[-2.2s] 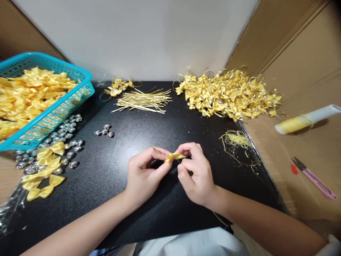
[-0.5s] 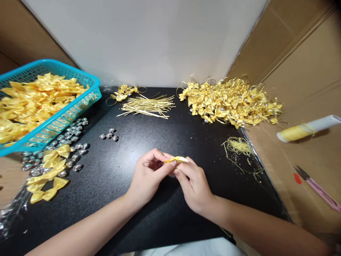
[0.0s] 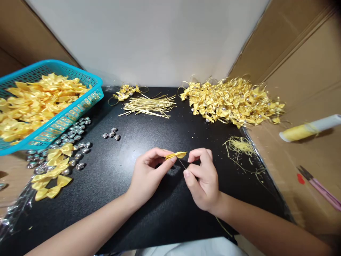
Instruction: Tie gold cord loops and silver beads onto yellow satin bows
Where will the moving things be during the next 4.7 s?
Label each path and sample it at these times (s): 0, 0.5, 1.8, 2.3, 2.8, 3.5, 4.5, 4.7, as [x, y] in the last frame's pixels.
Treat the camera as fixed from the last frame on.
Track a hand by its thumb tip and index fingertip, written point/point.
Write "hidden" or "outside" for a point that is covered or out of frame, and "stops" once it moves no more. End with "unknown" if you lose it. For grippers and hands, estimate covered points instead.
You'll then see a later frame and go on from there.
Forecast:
left hand: [177, 159]/[174, 160] [179, 162]/[171, 166] [176, 163]/[172, 168] stops
right hand: [187, 170]/[188, 182] [187, 169]/[186, 182] [185, 172]/[185, 184] [185, 172]/[184, 182] [184, 170]/[178, 178] [182, 168]/[176, 177] [185, 170]/[185, 183] [185, 170]/[185, 183]

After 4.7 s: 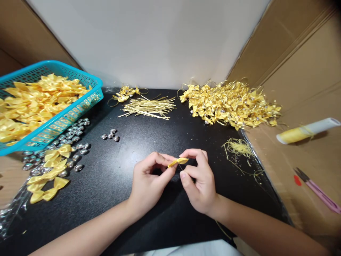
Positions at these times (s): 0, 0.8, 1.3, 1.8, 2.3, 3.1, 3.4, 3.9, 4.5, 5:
right hand: [184, 172]/[184, 185] [185, 171]/[176, 176] [185, 170]/[176, 174] [186, 173]/[181, 184] [186, 172]/[182, 184] [185, 173]/[182, 184] [186, 173]/[182, 185] [186, 173]/[182, 185] [185, 172]/[180, 180] [182, 168]/[177, 177]

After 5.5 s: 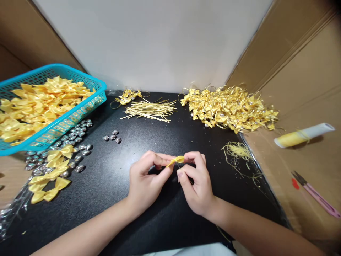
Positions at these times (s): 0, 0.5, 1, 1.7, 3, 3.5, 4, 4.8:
yellow satin bow: [176, 160] [177, 160] [182, 165] [180, 167] [180, 163] [178, 159] [157, 139] [157, 139]
silver bead: [118, 140] [118, 140] [118, 140] [118, 140] [118, 140] [118, 140] [116, 140] [177, 160]
needle with yellow thread: [178, 166] [179, 166] [180, 169] [202, 202] hidden hidden [232, 184] [183, 159]
left hand: [172, 164]/[168, 170] [173, 165]/[170, 170] [177, 169]/[174, 174] [178, 166]/[174, 173] [174, 162]/[172, 168] [170, 159]/[173, 161] [123, 142]/[125, 138] [177, 162]/[176, 156]
right hand: [182, 171]/[179, 180] [183, 171]/[182, 182] [183, 169]/[178, 180] [182, 160]/[180, 164] unknown

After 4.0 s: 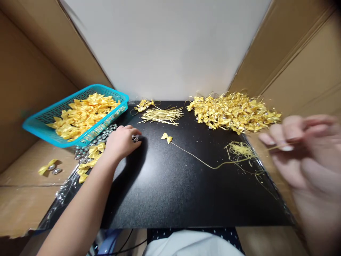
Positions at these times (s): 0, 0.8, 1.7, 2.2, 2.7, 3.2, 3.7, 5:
yellow satin bow: [167, 138] [167, 138] [167, 138] [167, 138] [167, 138] [168, 138] [183, 146] [189, 156]
silver bead: [136, 138] [183, 151] [187, 155] [185, 162] [187, 165] [189, 168] stops
needle with yellow thread: [224, 164] [189, 152] [191, 153] [193, 155] [185, 150] [207, 158] [211, 172] [193, 159]
left hand: [140, 141]/[142, 137] [183, 154]/[183, 150] [187, 158]/[186, 157] [187, 161]/[186, 164] [190, 166]/[188, 170] [167, 136]/[166, 135] [181, 146]/[178, 147] [186, 161]/[184, 163]
right hand: [305, 121]/[298, 121] [187, 161]/[186, 162] [187, 162]/[187, 164] [181, 170]/[180, 169] [185, 169]/[183, 170] [252, 129]/[243, 149] [215, 140]/[216, 156] [194, 160]/[198, 171]

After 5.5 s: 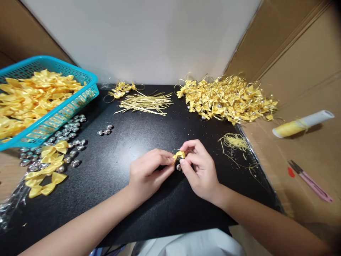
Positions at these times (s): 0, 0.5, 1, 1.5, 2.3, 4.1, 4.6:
yellow satin bow: [179, 155] [180, 157] [177, 154] [181, 157] [178, 155] [177, 162] [172, 157]
silver bead: [179, 167] [179, 167] [179, 167] [179, 167] [179, 167] [179, 161] [176, 156]
needle with yellow thread: [180, 159] [177, 150] [187, 159] [187, 170] [190, 175] [213, 137] [184, 138]
left hand: [175, 164]/[173, 168] [177, 166]/[176, 171] [169, 162]/[172, 163] [174, 164]/[174, 169] [175, 156]/[175, 160] [180, 160]/[175, 162] [177, 156]/[172, 157]
right hand: [183, 160]/[182, 172] [181, 159]/[177, 169] [176, 170]/[178, 153] [178, 159]/[176, 159] [178, 150]/[176, 149] [314, 40]/[288, 47] [182, 135]/[179, 130]

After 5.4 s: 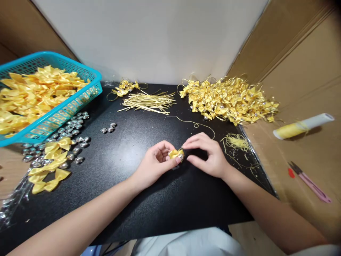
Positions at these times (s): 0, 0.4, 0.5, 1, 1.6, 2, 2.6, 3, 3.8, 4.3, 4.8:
yellow satin bow: [176, 154] [178, 160] [177, 160] [179, 166] [112, 120] [162, 153] [187, 183] [194, 173] [191, 172] stops
silver bead: [181, 156] [181, 164] [179, 163] [177, 168] hidden hidden hidden [191, 174] stops
needle with yellow thread: [198, 124] [203, 126] [203, 126] [202, 126] [179, 114] [195, 127] [188, 123] [185, 138] stops
short gold cord: hidden hidden hidden hidden hidden hidden hidden hidden [172, 107] [187, 143] [184, 144]
left hand: [184, 160]/[174, 157] [185, 166]/[180, 159] [186, 167]/[178, 160] [184, 171]/[178, 172] [117, 118]/[114, 117] [155, 154]/[163, 147] [180, 180]/[180, 178] [193, 176]/[184, 170] [156, 129]/[150, 110] [173, 146]/[168, 137] [182, 151]/[177, 162]
right hand: [186, 156]/[181, 150] [182, 156]/[190, 167] [182, 156]/[194, 165] [185, 150]/[208, 153] [262, 107]/[263, 121] [222, 77]/[223, 84] [172, 93]/[173, 96] [160, 112]/[163, 111] [174, 108]/[174, 111] [196, 143]/[196, 147] [194, 154]/[195, 158]

